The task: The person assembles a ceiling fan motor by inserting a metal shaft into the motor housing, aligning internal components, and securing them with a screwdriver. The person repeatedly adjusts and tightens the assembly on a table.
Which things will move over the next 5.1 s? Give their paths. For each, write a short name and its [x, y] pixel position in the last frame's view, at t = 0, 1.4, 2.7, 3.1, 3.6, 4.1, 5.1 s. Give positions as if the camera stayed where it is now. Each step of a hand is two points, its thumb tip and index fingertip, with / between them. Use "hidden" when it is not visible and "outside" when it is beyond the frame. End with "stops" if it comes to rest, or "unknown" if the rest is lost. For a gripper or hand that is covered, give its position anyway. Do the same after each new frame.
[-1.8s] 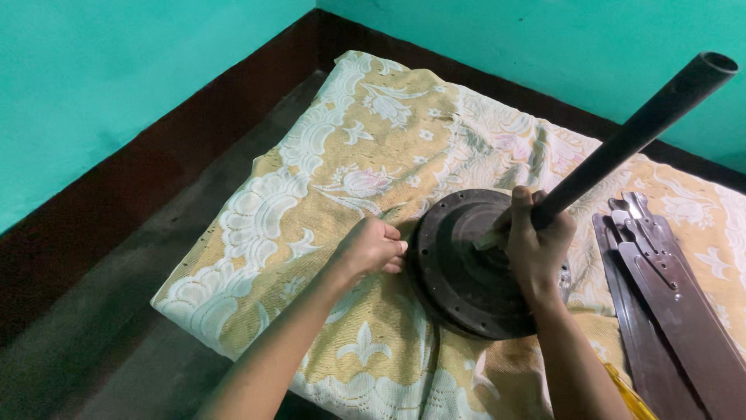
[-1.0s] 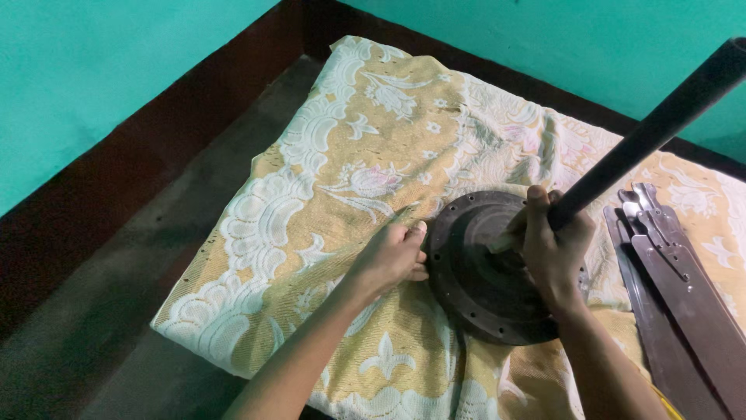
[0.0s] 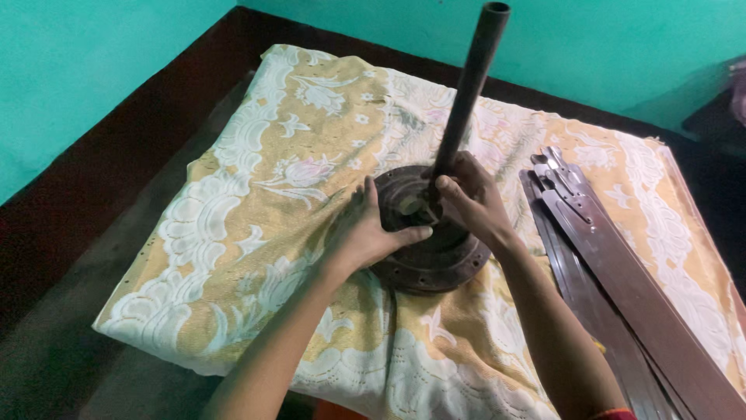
dark round fan motor with metal shaft: [427, 222] [430, 220] [429, 219] [427, 218] [429, 218] [444, 225] [421, 224]
left hand: [426, 236]/[362, 175] [450, 183]/[433, 194] [447, 164]/[430, 178] [455, 174]/[432, 187] [468, 190]/[450, 195] [393, 176]/[388, 155] [323, 196]/[335, 180]
right hand: [442, 182]/[439, 169] [496, 203]/[478, 189] [504, 202]/[478, 191] [509, 202]/[479, 190] [477, 212]/[476, 185] [435, 205]/[441, 177] [416, 218]/[430, 171]

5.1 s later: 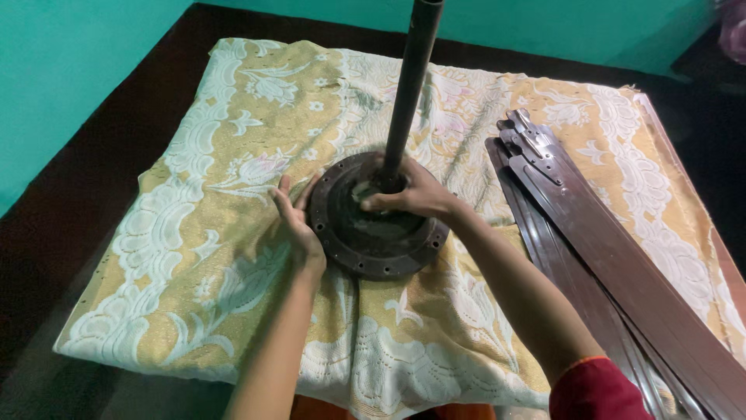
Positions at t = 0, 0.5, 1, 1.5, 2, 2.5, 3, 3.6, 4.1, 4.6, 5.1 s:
dark round fan motor with metal shaft: [379, 210] [382, 204] [383, 206] [383, 218] [391, 219] [390, 217] [387, 217] [388, 213] [389, 212] [382, 212] [381, 214]
left hand: [268, 195]/[288, 175] [267, 223]/[275, 197] [301, 191]/[295, 185] [322, 182]/[325, 175] [330, 188]/[327, 177] [325, 195]/[323, 178] [321, 191]/[334, 193] [329, 184]/[340, 182] [293, 191]/[303, 183] [289, 237]/[287, 217] [280, 245]/[282, 214]
right hand: [370, 205]/[382, 153] [428, 164]/[414, 154] [428, 170]/[419, 155] [437, 182]/[426, 178] [445, 183]/[434, 173] [450, 178]/[442, 162] [447, 177]/[441, 158] [445, 175]/[436, 165] [411, 194]/[408, 150] [366, 141]/[373, 171] [374, 152]/[378, 169]

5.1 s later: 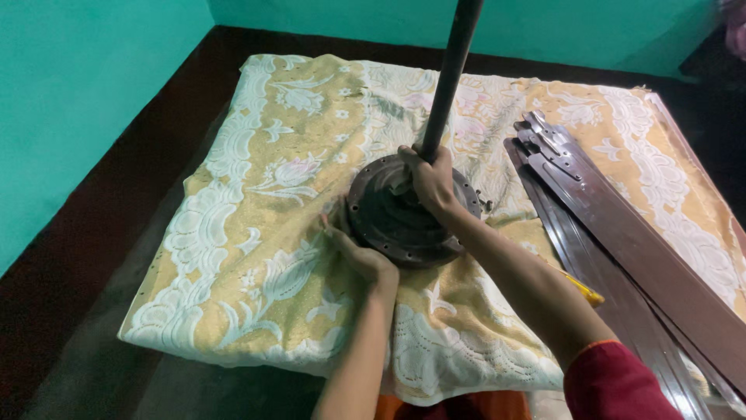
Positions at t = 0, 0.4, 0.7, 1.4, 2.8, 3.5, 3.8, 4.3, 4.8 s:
left hand: [324, 234]/[321, 211] [321, 231]/[317, 209] [328, 231]/[321, 206] [311, 218]/[329, 188] [355, 177]/[351, 157] [443, 177]/[415, 143] [432, 176]/[428, 165] [430, 169]/[426, 163] [435, 165]/[423, 165]
right hand: [404, 152]/[407, 168] [410, 180]/[406, 164] [392, 165]/[399, 176] [430, 177]/[431, 150] [460, 178]/[451, 171] [477, 209]/[472, 199] [494, 199]/[488, 192] [476, 213]/[474, 207] [477, 212]/[467, 202]

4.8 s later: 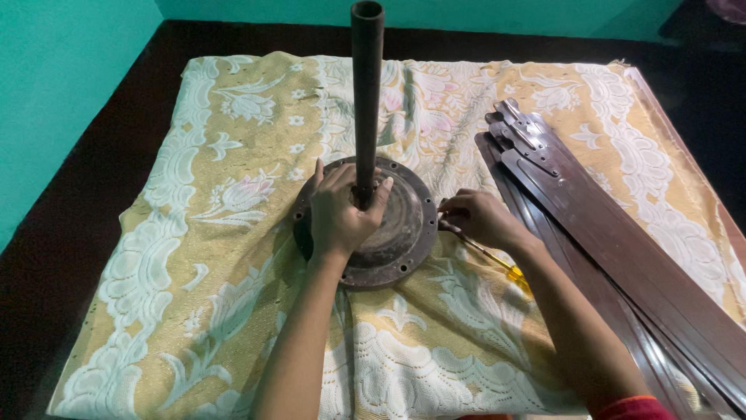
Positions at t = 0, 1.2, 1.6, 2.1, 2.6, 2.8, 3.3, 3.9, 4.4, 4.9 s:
dark round fan motor with metal shaft: [366, 218] [360, 221] [363, 231] [363, 241] stops
yellow-handled screwdriver: [512, 273] hidden hidden [515, 274] [527, 225] [497, 198] [460, 160] [423, 194] [423, 196] [426, 203]
small dark screw: [441, 213] [397, 265] [403, 267] [404, 267] [406, 266] hidden hidden hidden hidden hidden
left hand: [389, 179]/[377, 178] [385, 180]/[375, 182] [386, 187]/[374, 183] [404, 222]/[405, 197] [411, 273]/[412, 245] [419, 253]/[411, 244] [430, 226]/[433, 217] [426, 247]/[421, 234] stops
right hand: [447, 221]/[436, 210] [408, 268]/[395, 263] [409, 269]/[407, 265] [462, 239]/[464, 231] [458, 242]/[428, 241] [439, 229]/[427, 238] [497, 122]/[531, 47] [428, 181]/[434, 120] [429, 184]/[436, 125] [428, 193]/[449, 132]

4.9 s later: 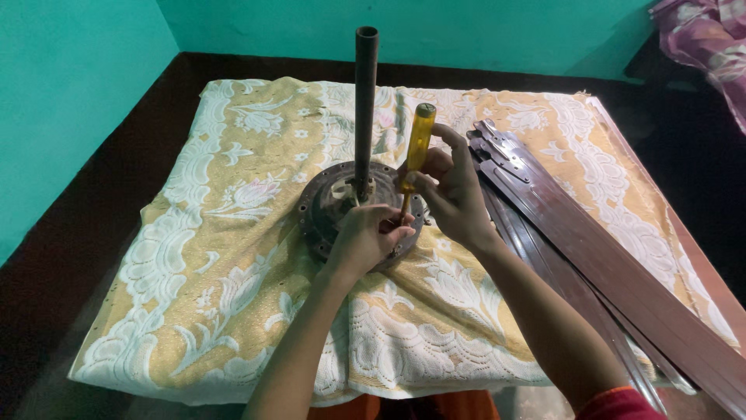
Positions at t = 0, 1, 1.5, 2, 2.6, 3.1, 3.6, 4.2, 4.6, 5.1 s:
yellow-handled screwdriver: [410, 181] [421, 182] [410, 182] [404, 189] [405, 186] [405, 186] [401, 188] [395, 190] [392, 191] [256, 185]
left hand: [413, 230]/[409, 220] [411, 229]/[410, 221] [417, 219]/[407, 204] [415, 214]/[407, 207] [414, 204]/[411, 189] [408, 204]/[415, 180] [406, 207]/[411, 191] [400, 207]/[404, 189] [399, 208]/[403, 182] [280, 184]/[275, 176]
right hand: [413, 177]/[428, 128] [421, 182]/[431, 138] [404, 189]/[423, 146] [402, 170]/[406, 117] [411, 168]/[420, 121] [402, 164]/[416, 123] [398, 169]/[409, 128] [391, 175]/[401, 133] [389, 176]/[395, 131] [358, 191]/[362, 151]

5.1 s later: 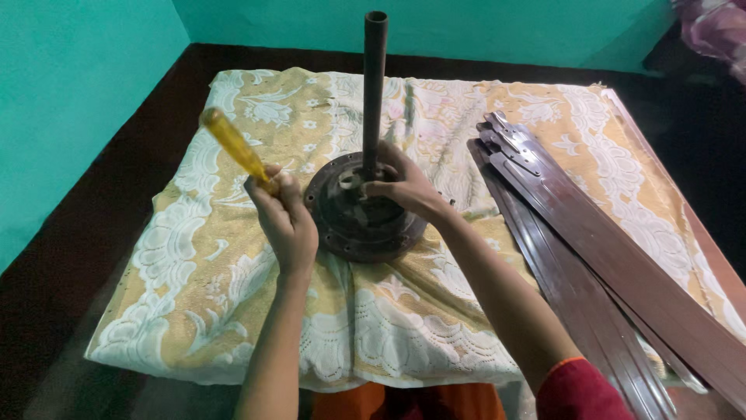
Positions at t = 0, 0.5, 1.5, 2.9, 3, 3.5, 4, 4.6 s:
yellow-handled screwdriver: [262, 177] [259, 219] [260, 205] [383, 157] [407, 165] [412, 171] stops
left hand: [287, 177]/[282, 168] [269, 210]/[264, 210] [256, 214]/[274, 201] [381, 171]/[386, 160] [410, 179]/[413, 163] [423, 189]/[412, 168] stops
right hand: [365, 185]/[369, 144] [344, 181]/[361, 175] [413, 162]/[409, 151] [423, 156]/[425, 86] [415, 151]/[412, 87] [420, 143]/[415, 93] stops

